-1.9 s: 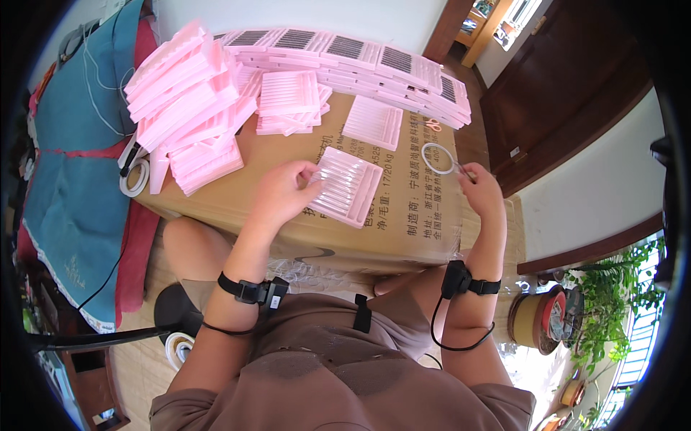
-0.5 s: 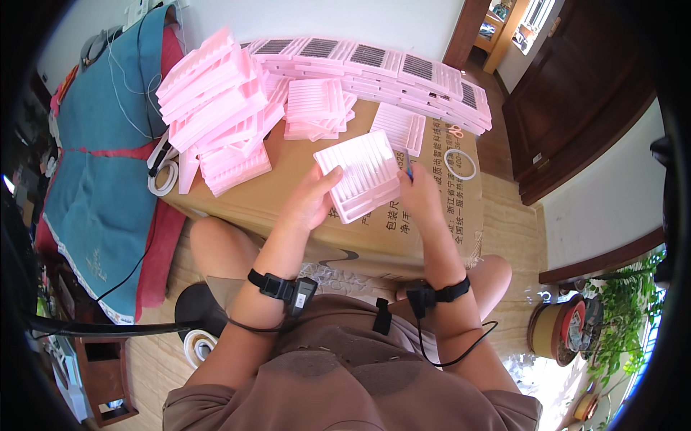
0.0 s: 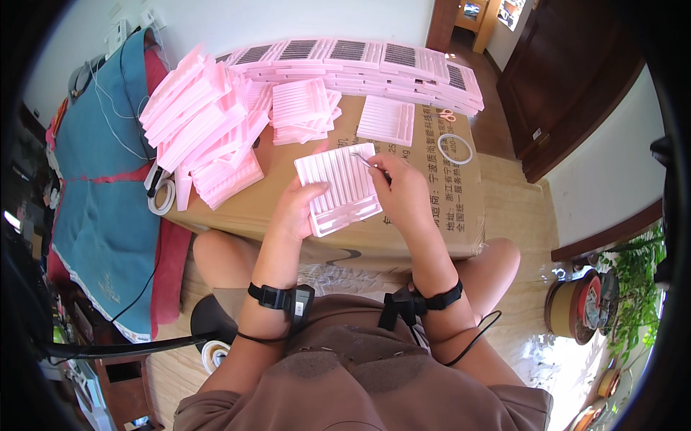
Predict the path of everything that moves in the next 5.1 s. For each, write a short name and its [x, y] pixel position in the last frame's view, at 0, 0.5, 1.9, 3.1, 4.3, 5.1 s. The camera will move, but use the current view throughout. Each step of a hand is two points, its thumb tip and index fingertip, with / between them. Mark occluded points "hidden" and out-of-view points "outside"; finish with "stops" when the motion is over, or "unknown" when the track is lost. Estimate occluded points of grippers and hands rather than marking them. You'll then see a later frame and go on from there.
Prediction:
metal tweezers: [370, 165] [367, 172] [362, 193] [356, 168] [354, 180] [350, 167]
left hand: [327, 187]/[327, 146] [328, 189]/[332, 149] [313, 182]/[314, 144] [332, 187]/[333, 146] [324, 185]/[324, 147] [335, 189]/[336, 144]
right hand: [375, 170]/[377, 163] [372, 175]/[372, 173] [367, 198]/[366, 197] [361, 173]/[361, 166] [355, 185]/[355, 180] [354, 173]/[355, 168]

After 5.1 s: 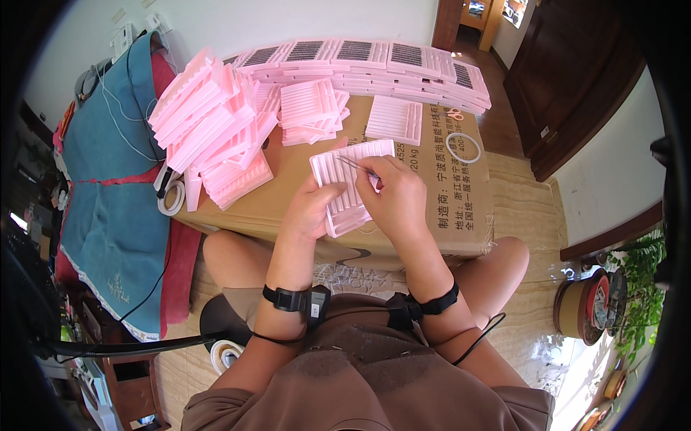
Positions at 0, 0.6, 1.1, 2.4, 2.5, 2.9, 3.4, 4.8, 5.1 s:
pink ribbed plastic tray: [351, 185] [351, 185] [350, 185] [356, 186] [356, 185] [355, 185] [355, 188] [340, 165] [369, 182]
metal tweezers: [358, 167] [358, 166] [356, 175] [347, 181] [346, 181] [347, 182] [351, 182] [376, 232] [394, 220]
left hand: [344, 188]/[344, 144] [344, 189]/[345, 145] [344, 188]/[346, 145] [348, 189]/[350, 147] [347, 190]/[349, 147] [346, 190]/[350, 145] [331, 178]/[341, 141] [288, 154]/[311, 131] [320, 167]/[348, 158]
right hand: [363, 173]/[364, 167] [364, 172]/[366, 168] [362, 179]/[362, 176] [354, 185]/[355, 178] [353, 186]/[354, 180] [353, 185]/[354, 179] [354, 188]/[353, 182] [386, 237]/[380, 221] [390, 223]/[389, 204]

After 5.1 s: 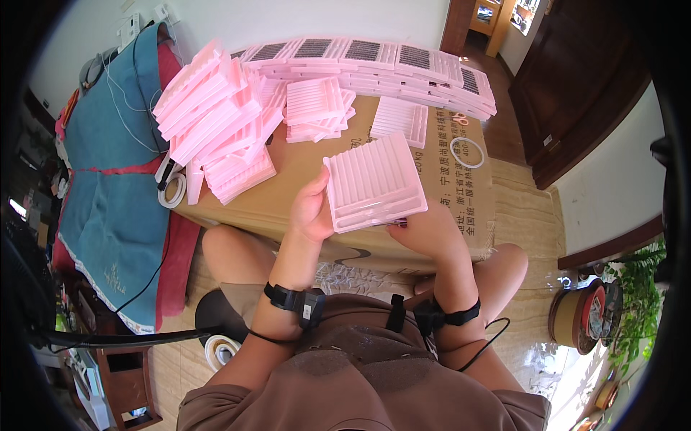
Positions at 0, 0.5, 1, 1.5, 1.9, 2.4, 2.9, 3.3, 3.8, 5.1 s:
pink ribbed plastic tray: [374, 183] [379, 176] [432, 120] [435, 132] stops
pink ribbed plastic tray: [314, 99] [314, 99] [314, 99] [313, 96] [388, 129] [332, 195] [326, 216] [327, 223] [329, 223] [301, 209]
metal tweezers: [395, 222] [426, 168] [464, 133] [442, 155] [431, 136] [384, 176] [375, 178] [361, 182] [361, 180] [380, 231]
left hand: [324, 166]/[352, 158] [334, 160]/[355, 151] [371, 218]/[385, 211] [317, 122]/[317, 113] [353, 154]/[362, 148] [304, 153]/[340, 137] [318, 169]/[354, 153] [324, 170]/[365, 161] [325, 170]/[368, 159] [296, 162]/[326, 143]
right hand: [392, 225]/[391, 205] [421, 171]/[422, 188] [455, 134]/[454, 155] [434, 157]/[437, 160] [426, 140]/[423, 142] [371, 181]/[364, 177] [377, 181]/[376, 178] [368, 183]/[368, 184] [364, 182]/[366, 179] [386, 230]/[385, 227]

